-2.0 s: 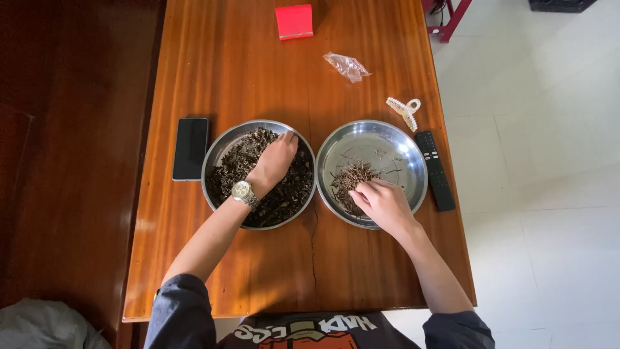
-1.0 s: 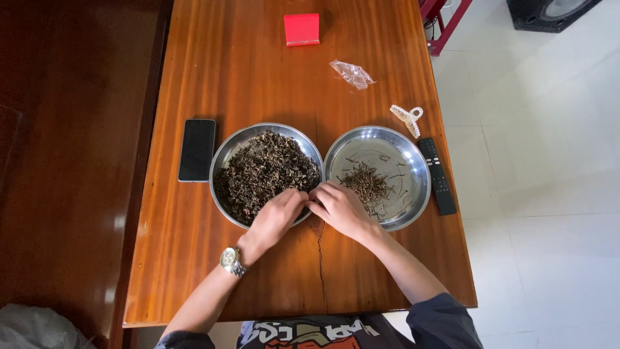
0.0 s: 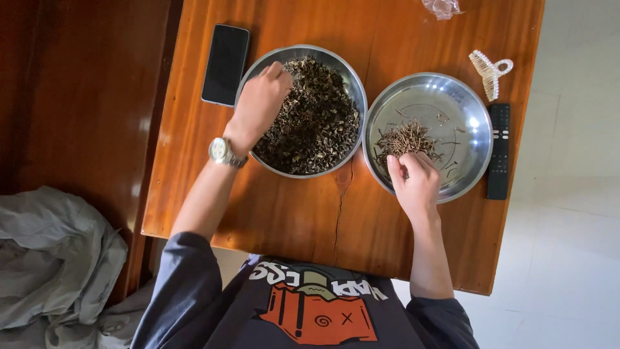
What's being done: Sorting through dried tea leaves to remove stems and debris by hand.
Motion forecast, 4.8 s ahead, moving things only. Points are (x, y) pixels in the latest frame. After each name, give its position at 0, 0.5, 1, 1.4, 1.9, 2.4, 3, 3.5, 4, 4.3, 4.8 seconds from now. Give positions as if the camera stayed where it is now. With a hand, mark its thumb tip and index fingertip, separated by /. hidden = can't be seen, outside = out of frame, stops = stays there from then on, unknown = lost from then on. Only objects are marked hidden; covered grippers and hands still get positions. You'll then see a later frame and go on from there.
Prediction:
handful of dried tea leaves: hidden hidden hidden hidden hidden (308, 124) (302, 120) stops
left hand: (287, 86)/(284, 89) (280, 80)/(291, 78) (271, 102)/(289, 95) (296, 165)/(280, 133) (304, 165)/(293, 113) (316, 147)/(307, 97) (317, 135)/(309, 100) (292, 93)/(311, 92) (286, 116)/(303, 94) (287, 120)/(304, 98) (289, 119)/(307, 99)
right hand: (392, 156)/(401, 175) (387, 156)/(396, 175) (361, 146)/(367, 138) (341, 151)/(344, 122) (332, 145)/(328, 117) (322, 139)/(316, 113) (318, 129)/(305, 107) (319, 127)/(311, 110) (322, 121)/(315, 110) (313, 118)/(310, 111) (311, 118)/(309, 115)

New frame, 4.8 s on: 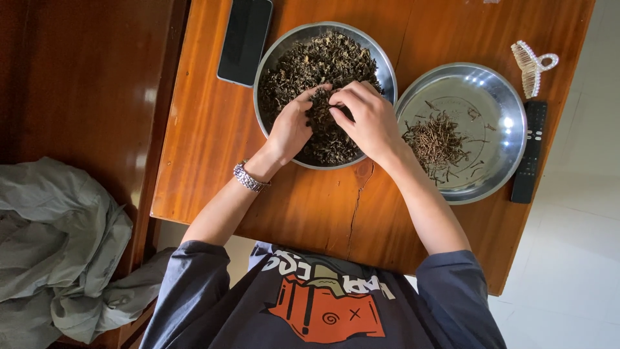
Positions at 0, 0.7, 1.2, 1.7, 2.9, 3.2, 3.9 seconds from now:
left hand: (309, 106)/(330, 85) (305, 103)/(320, 89) (307, 100)/(324, 85) (317, 109)/(323, 82) (331, 113)/(334, 108) (328, 112)/(333, 107) (342, 138)/(345, 114)
right hand: (334, 107)/(333, 103) (331, 104)/(332, 105) (335, 100)/(335, 109) (381, 119)/(379, 122) (518, 168)/(538, 153) stops

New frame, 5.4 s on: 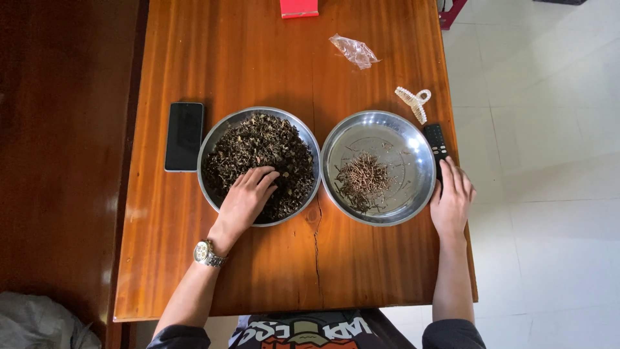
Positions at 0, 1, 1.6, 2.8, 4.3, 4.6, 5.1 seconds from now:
left hand: (276, 186)/(277, 175) (276, 186)/(277, 174) (274, 184)/(276, 175) (258, 168)/(253, 166) (260, 155)/(261, 161) (259, 157)/(258, 161) (259, 160)/(263, 159)
right hand: (439, 182)/(442, 162) (440, 187)/(437, 156) (440, 184)/(437, 155) (415, 159)/(411, 157) (299, 155)/(303, 153) stops

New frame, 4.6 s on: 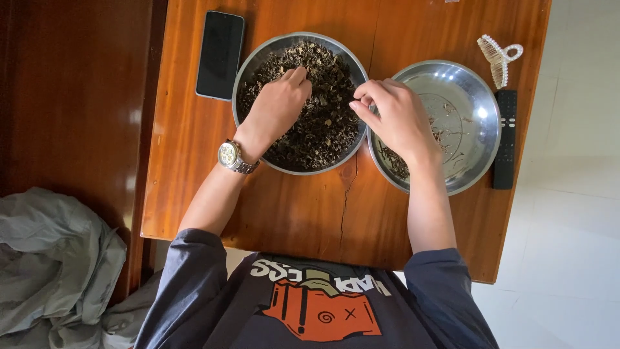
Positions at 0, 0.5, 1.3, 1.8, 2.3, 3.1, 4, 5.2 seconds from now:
left hand: (303, 94)/(301, 98) (301, 97)/(305, 96) (302, 107)/(307, 101) (298, 105)/(305, 107) (308, 98)/(310, 90) (285, 88)/(277, 76) (281, 82)/(290, 77) (309, 102)/(304, 93)
right hand: (353, 103)/(357, 98) (355, 102)/(358, 100) (353, 108)/(355, 104) (354, 108)/(356, 102) (334, 122)/(332, 91) (322, 110)/(314, 95) (330, 94)/(328, 89) (319, 108)/(332, 106)

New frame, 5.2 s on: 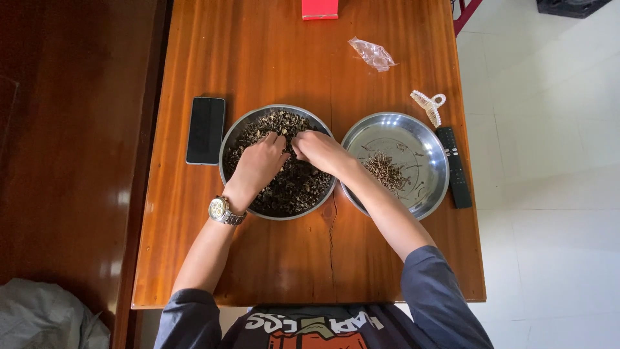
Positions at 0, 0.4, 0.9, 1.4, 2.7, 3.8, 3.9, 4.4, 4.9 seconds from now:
left hand: (287, 157)/(281, 151) (286, 151)/(282, 143) (291, 140)/(292, 132) (290, 139)/(294, 137) (294, 138)/(294, 141) (286, 142)/(280, 149) (287, 154)/(276, 154) (268, 156)/(273, 149) (281, 165)/(279, 148)
right hand: (296, 162)/(307, 159) (293, 150)/(296, 145) (303, 137)/(301, 136) (302, 138)/(299, 134) (297, 145)/(296, 138) (344, 145)/(342, 146) (364, 147)/(362, 150) (346, 163)/(349, 161) (302, 153)/(304, 151)

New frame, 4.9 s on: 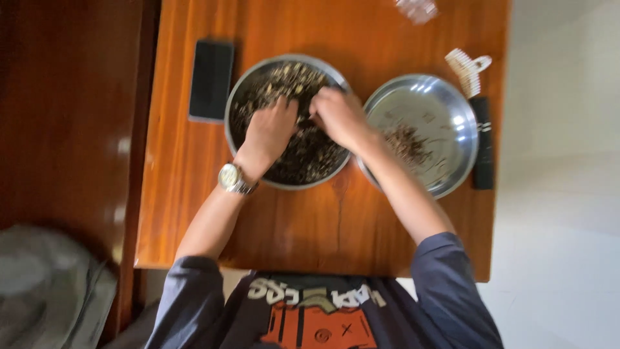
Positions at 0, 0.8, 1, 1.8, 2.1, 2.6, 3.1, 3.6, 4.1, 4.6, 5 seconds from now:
left hand: (293, 131)/(291, 111) (315, 125)/(309, 113) (319, 121)/(312, 114) (304, 122)/(311, 111) (298, 123)/(306, 120) (302, 122)/(307, 118) (298, 127)/(289, 127) (282, 126)/(276, 130) (272, 147)/(270, 145) (301, 141)/(303, 136) (297, 145)/(309, 137)
right hand: (315, 118)/(317, 116) (314, 113)/(316, 108) (318, 115)/(318, 108) (391, 141)/(392, 139) (403, 155)/(405, 155) (392, 157)/(393, 159) (380, 153)/(383, 155) (328, 127)/(328, 123) (319, 131)/(317, 125) (361, 169)/(365, 162) (430, 201)/(432, 197)

